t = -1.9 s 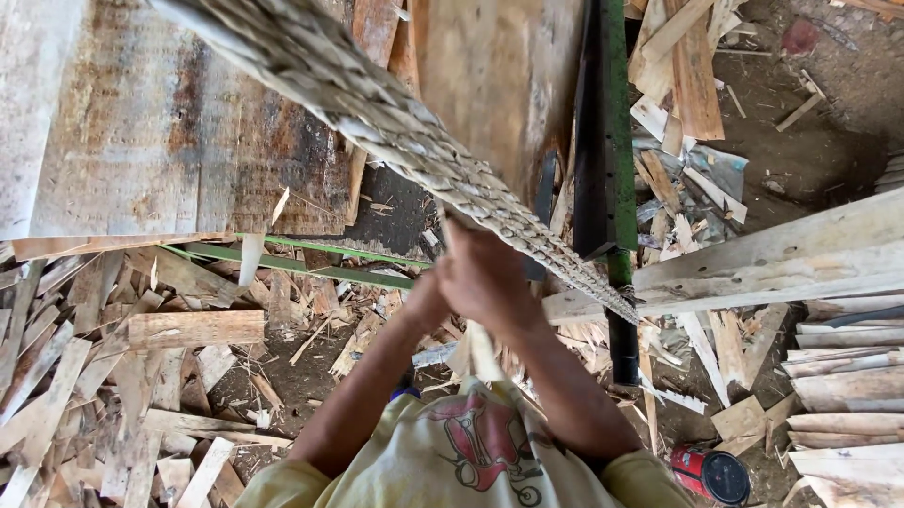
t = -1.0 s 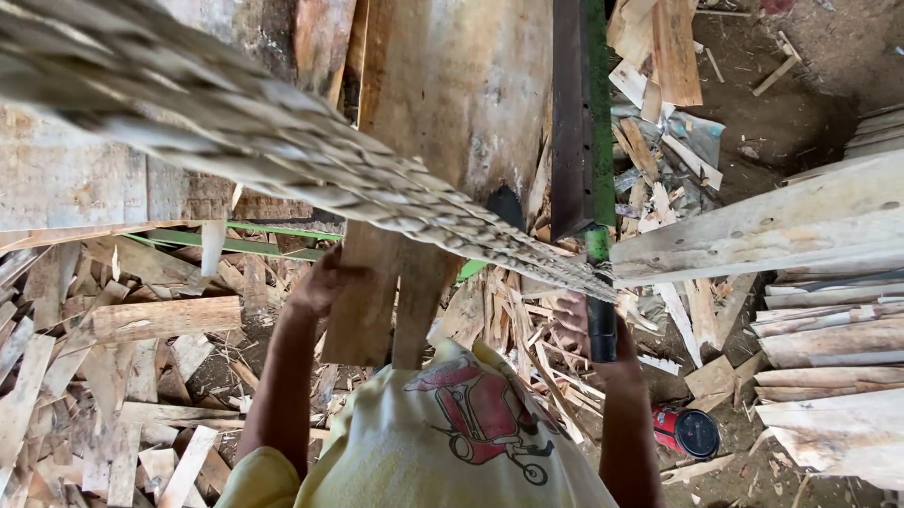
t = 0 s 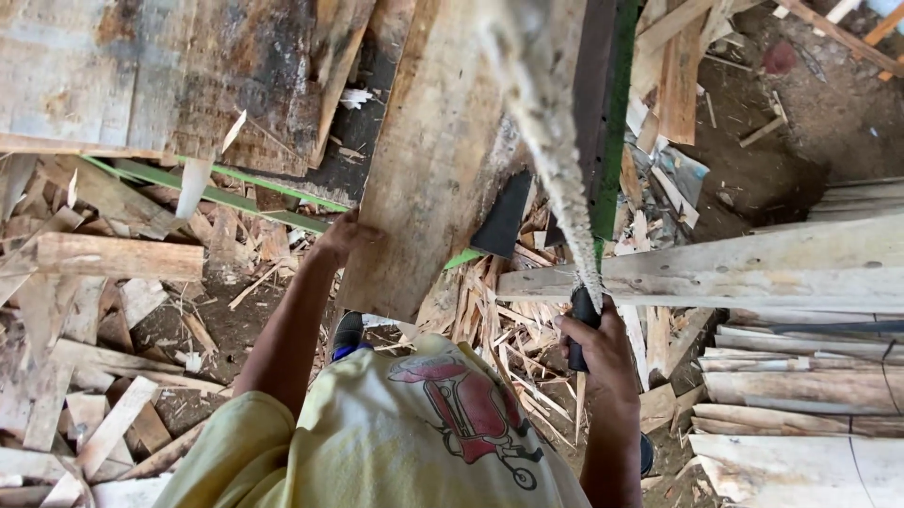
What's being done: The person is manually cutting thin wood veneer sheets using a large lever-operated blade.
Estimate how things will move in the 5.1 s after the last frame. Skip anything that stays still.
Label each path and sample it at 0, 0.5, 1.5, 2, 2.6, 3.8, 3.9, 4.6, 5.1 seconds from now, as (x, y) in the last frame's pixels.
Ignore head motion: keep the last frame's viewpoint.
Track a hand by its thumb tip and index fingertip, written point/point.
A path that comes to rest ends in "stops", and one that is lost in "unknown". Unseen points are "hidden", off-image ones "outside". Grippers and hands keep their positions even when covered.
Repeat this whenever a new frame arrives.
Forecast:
pale veneer sheet with a jagged tapered end: (449, 106) (479, 82) (462, 112) (463, 108) (465, 116) (382, 140) (367, 132) (285, 78) (207, 132)
green cutter blade lever with black handle: (596, 148) (592, 147) (594, 159) (588, 149) (599, 159) (565, 157) stops
left hand: (377, 235)/(374, 212) (385, 213)/(381, 214) (394, 246)/(411, 250) (375, 235)/(383, 223) (367, 257)/(360, 230) (326, 221)/(335, 215) (319, 223)/(327, 217) (282, 208)/(286, 187) (286, 251)/(297, 245)
right hand: (558, 319)/(574, 302) (558, 309)/(575, 294) (561, 314)/(570, 298) (559, 309)/(570, 285) (577, 321)/(581, 318) (480, 323)/(464, 308) (420, 323)/(412, 310) (330, 309)/(335, 290) (411, 318)/(426, 293)

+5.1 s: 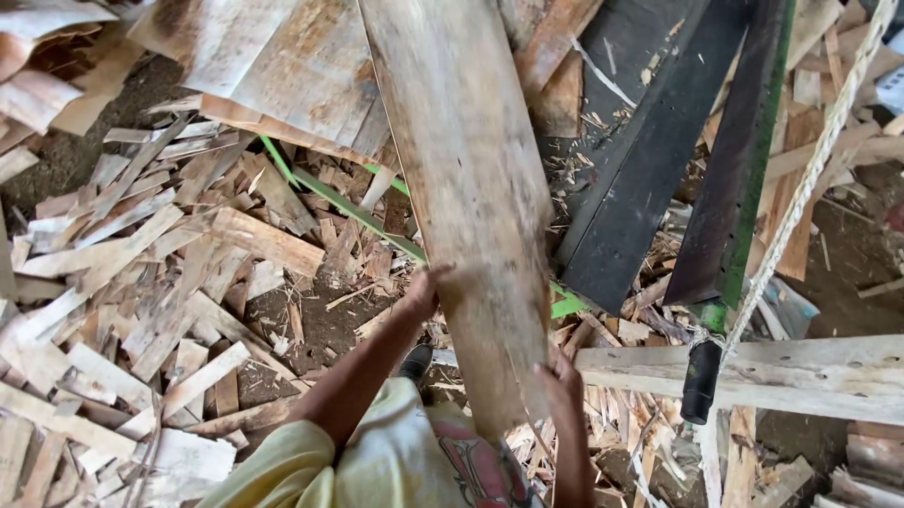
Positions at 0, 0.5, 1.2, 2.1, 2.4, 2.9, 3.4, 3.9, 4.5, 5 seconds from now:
pale veneer sheet with a jagged tapered end: (466, 155) (469, 144) (259, 73) outside outside outside outside (14, 254) (66, 230) (119, 245)
left hand: (454, 263)/(457, 262) (458, 238)/(462, 230) (188, 77)/(179, 76) outside outside outside outside (77, 351)/(44, 355) (107, 321)/(108, 318) (132, 327)/(130, 326)
right hand: (536, 363)/(553, 346) (512, 426)/(507, 425) (438, 248)/(439, 240) (294, 285)/(298, 281) (355, 286)/(356, 286) (369, 278)/(368, 281) (347, 262)/(350, 267) (197, 303)/(209, 295) (213, 309)/(240, 317) (230, 312)/(255, 312)

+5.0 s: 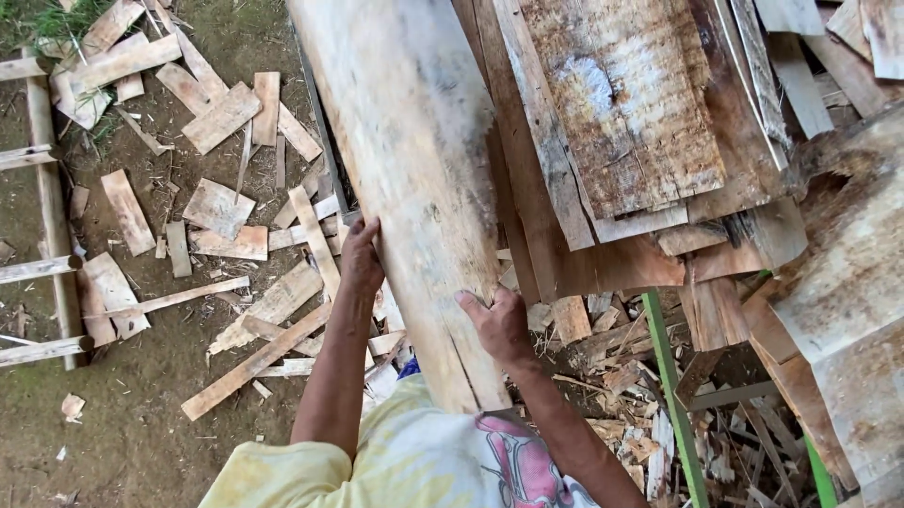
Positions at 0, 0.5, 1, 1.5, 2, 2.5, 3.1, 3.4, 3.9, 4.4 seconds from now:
pale veneer sheet with a jagged tapered end: (410, 141) (378, 107) (449, 119) (479, 72) (536, 37) outside outside outside outside outside
stack of brown mottled veneer sheets: (621, 120) (621, 120) (621, 120) (621, 120) (621, 120) (621, 120) outside outside outside outside
left hand: (377, 219)/(374, 208) (391, 202)/(382, 185) (420, 152)/(392, 135) (428, 161)/(408, 142) (450, 111)/(418, 84) outside outside/(500, 2) outside (469, 27)/(454, 31) outside
right hand: (462, 296)/(482, 312) (448, 301)/(453, 295) (533, 263)/(533, 282) (506, 265)/(512, 285) (543, 254)/(554, 287) (746, 105)/(807, 81) (678, 84)/(754, 69) (657, 96)/(710, 76) (645, 146)/(740, 141) (663, 48)/(725, 36)

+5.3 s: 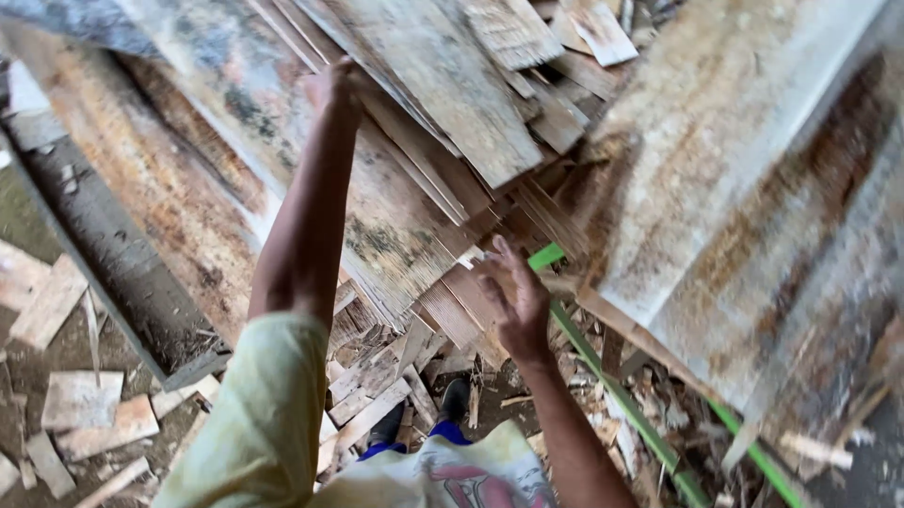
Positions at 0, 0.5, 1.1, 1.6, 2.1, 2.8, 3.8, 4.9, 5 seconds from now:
pale veneer sheet with a jagged tapered end: (438, 71) (458, 149) stops
stack of brown mottled veneer sheets: (388, 99) (394, 145) (394, 145) hidden hidden hidden hidden hidden hidden
left hand: (343, 62)/(323, 70) (471, 389)/(473, 353) (463, 454)/(480, 437) outside (609, 498)/(611, 475) outside (612, 418)/(607, 396) (650, 381)/(646, 380) (622, 362)/(617, 357)

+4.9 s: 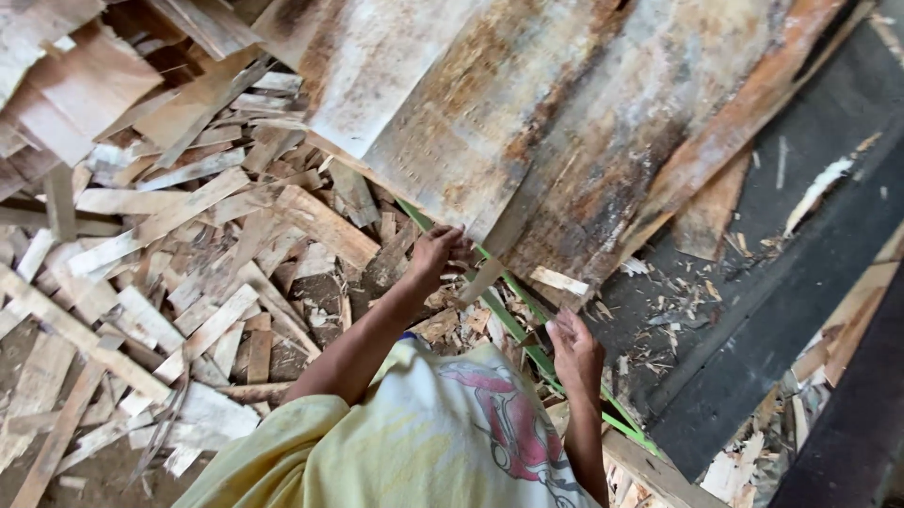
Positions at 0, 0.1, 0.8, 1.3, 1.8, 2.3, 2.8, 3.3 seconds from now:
wide veneer sheet with a dark-edged notch: (374, 56) (374, 56) (409, 25) (484, 30) (491, 17) (502, 7) outside outside
left hand: (457, 224)/(460, 230) (431, 211)/(435, 216) (377, 114)/(382, 112) (404, 127)/(394, 136) outside outside outside outside
right hand: (550, 323)/(562, 309) (553, 316)/(565, 304) (528, 298)/(532, 285) (534, 262)/(541, 245) (510, 252)/(531, 224) (517, 230)/(549, 190) (507, 152)/(548, 105) (516, 139)/(547, 98)

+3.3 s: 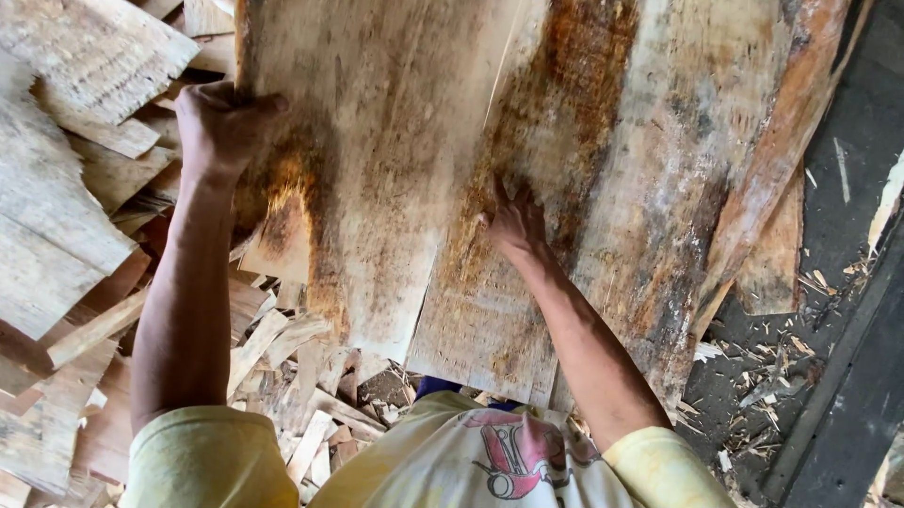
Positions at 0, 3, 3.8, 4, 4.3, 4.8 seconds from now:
wide veneer sheet with a dark-edged notch: (381, 113) (279, 232) (894, 404) (879, 361) (892, 404) outside
right hand: (480, 211)/(496, 163) (430, 386)/(434, 359) (771, 467)/(771, 450) (778, 471)/(799, 456) (779, 496)/(768, 470) outside/(814, 503)

